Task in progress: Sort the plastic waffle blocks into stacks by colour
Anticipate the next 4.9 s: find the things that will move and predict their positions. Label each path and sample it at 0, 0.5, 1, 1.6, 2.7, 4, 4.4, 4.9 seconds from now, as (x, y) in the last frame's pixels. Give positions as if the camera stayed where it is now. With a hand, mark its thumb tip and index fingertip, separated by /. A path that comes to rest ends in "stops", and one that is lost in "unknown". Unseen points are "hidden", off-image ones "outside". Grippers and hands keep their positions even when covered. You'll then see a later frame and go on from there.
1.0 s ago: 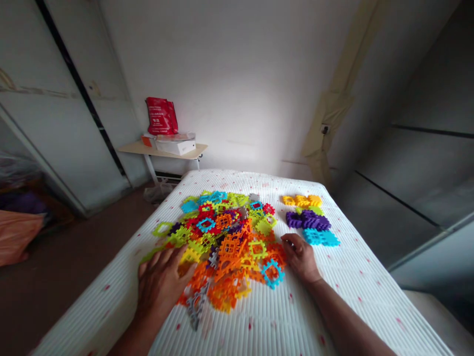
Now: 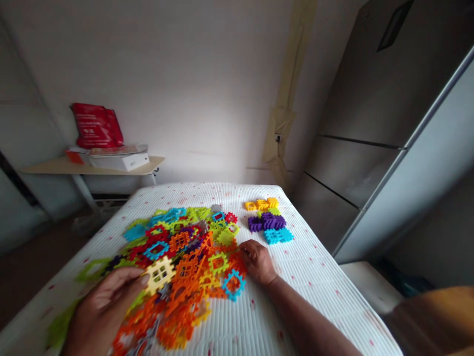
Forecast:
yellow grid waffle block: (159, 275) (229, 247) (252, 236) (257, 199) hidden hidden hidden hidden
left hand: (138, 277)/(141, 276) (222, 241)/(219, 244) (244, 245)/(251, 231) (256, 201)/(254, 194) unknown
right hand: (243, 251)/(238, 253) (234, 248)/(234, 240) (257, 234)/(256, 231) (309, 224)/(306, 230) (308, 226)/(306, 235) (301, 231)/(302, 234) stops

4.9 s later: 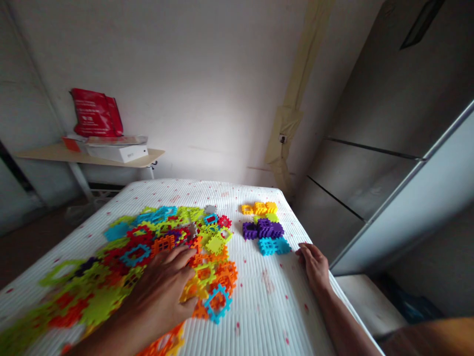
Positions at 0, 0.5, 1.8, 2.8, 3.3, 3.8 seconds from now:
small yellow waffle block: (193, 290) (232, 207) (236, 208) (232, 210) stops
left hand: (190, 293)/(192, 283) (231, 208)/(227, 204) (234, 212)/(232, 207) outside/(186, 335) (149, 332)/(159, 342) outside

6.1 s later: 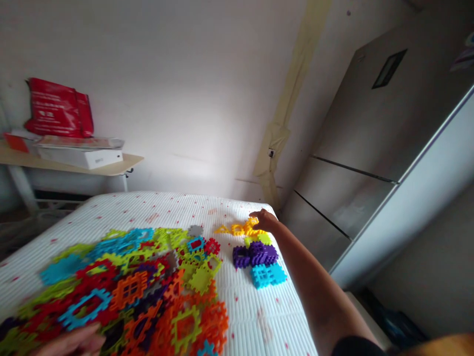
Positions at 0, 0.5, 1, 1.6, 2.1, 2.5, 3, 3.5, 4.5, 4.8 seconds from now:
yellow frame waffle block: outside outside outside outside outside outside outside outside (237, 228) (236, 228)
right hand: (254, 229)/(250, 215) (253, 233)/(247, 218) (237, 234)/(233, 227) outside outside outside outside/(123, 344) outside/(115, 352) (237, 234)/(232, 223) (239, 235)/(233, 224)

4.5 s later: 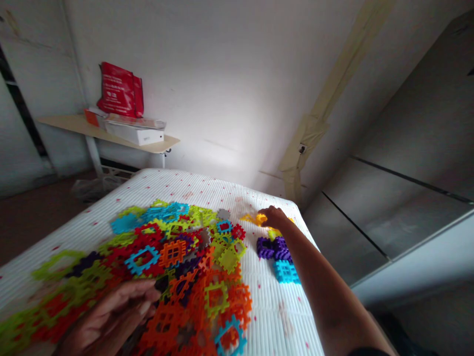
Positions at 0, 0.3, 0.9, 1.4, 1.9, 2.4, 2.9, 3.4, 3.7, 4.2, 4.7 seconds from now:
yellow frame waffle block: hidden hidden hidden hidden (184, 317) (184, 317) (174, 332) (164, 320) (237, 235) (261, 218) (261, 219)
green frame waffle block: (216, 298) (216, 298) (216, 298) (226, 351) (237, 353) stops
right hand: (262, 225)/(257, 213) (263, 226)/(258, 214) (217, 289)/(206, 288) (224, 338)/(206, 353) (213, 310)/(197, 303) (200, 340)/(196, 301) (180, 355)/(164, 313) (162, 350)/(158, 298) (233, 247)/(227, 224) (263, 225)/(258, 212) (263, 226)/(258, 214)

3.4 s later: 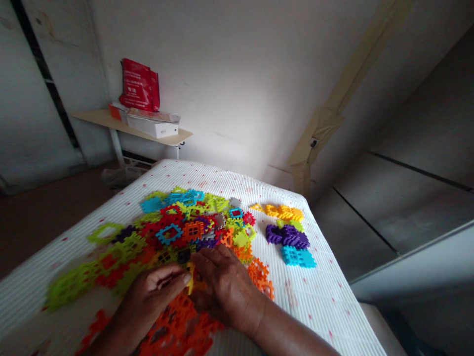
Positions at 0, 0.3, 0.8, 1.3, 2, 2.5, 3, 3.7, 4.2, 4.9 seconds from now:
yellow frame waffle block: (191, 278) (249, 219) (270, 208) (270, 208) hidden hidden hidden hidden hidden hidden
yellow frame waffle block: hidden (206, 279) (206, 279) (206, 279) (206, 279) (209, 281) (197, 280) (192, 281) (274, 206) (271, 208)
left hand: (192, 274)/(190, 285) (190, 272)/(189, 272) (182, 267)/(181, 269) (184, 266)/(184, 272) (184, 268)/(184, 273) (184, 267)/(187, 267) (186, 269)/(190, 267) (189, 270)/(184, 253) (182, 267)/(181, 254) (185, 265)/(186, 255)
right hand: (191, 299)/(186, 261) (245, 229)/(239, 209) (272, 214)/(267, 202) (272, 215)/(267, 204) (212, 285)/(208, 285) (226, 276)/(219, 280) (214, 286)/(203, 285) (193, 296)/(187, 265) (277, 212)/(272, 200) (273, 214)/(268, 203)

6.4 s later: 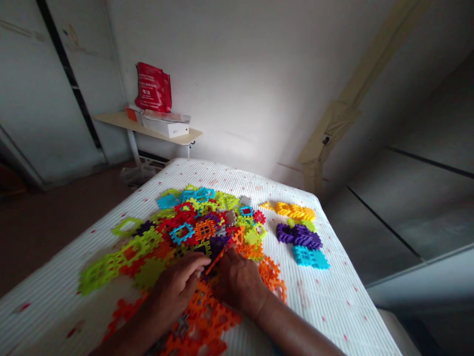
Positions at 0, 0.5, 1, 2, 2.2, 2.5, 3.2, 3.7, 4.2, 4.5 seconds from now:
yellow waffle block: hidden hidden (219, 280) (259, 211) (267, 202) (265, 204) (264, 204) stops
left hand: (199, 268)/(212, 262) (202, 269)/(213, 264) (204, 264)/(209, 259) (205, 272)/(206, 258) (205, 270)/(206, 261) (205, 268)/(204, 262) (204, 268)/(204, 263) (201, 269)/(205, 267) (114, 230)/(117, 225) (128, 238)/(127, 230)
right hand: (216, 285)/(220, 266) (240, 266)/(233, 268) (233, 276)/(222, 282) (257, 219)/(252, 207) (271, 205)/(267, 196) (269, 207)/(266, 200) (265, 206)/(267, 202) (266, 209)/(263, 203) (254, 226)/(247, 221) (193, 278)/(190, 277)

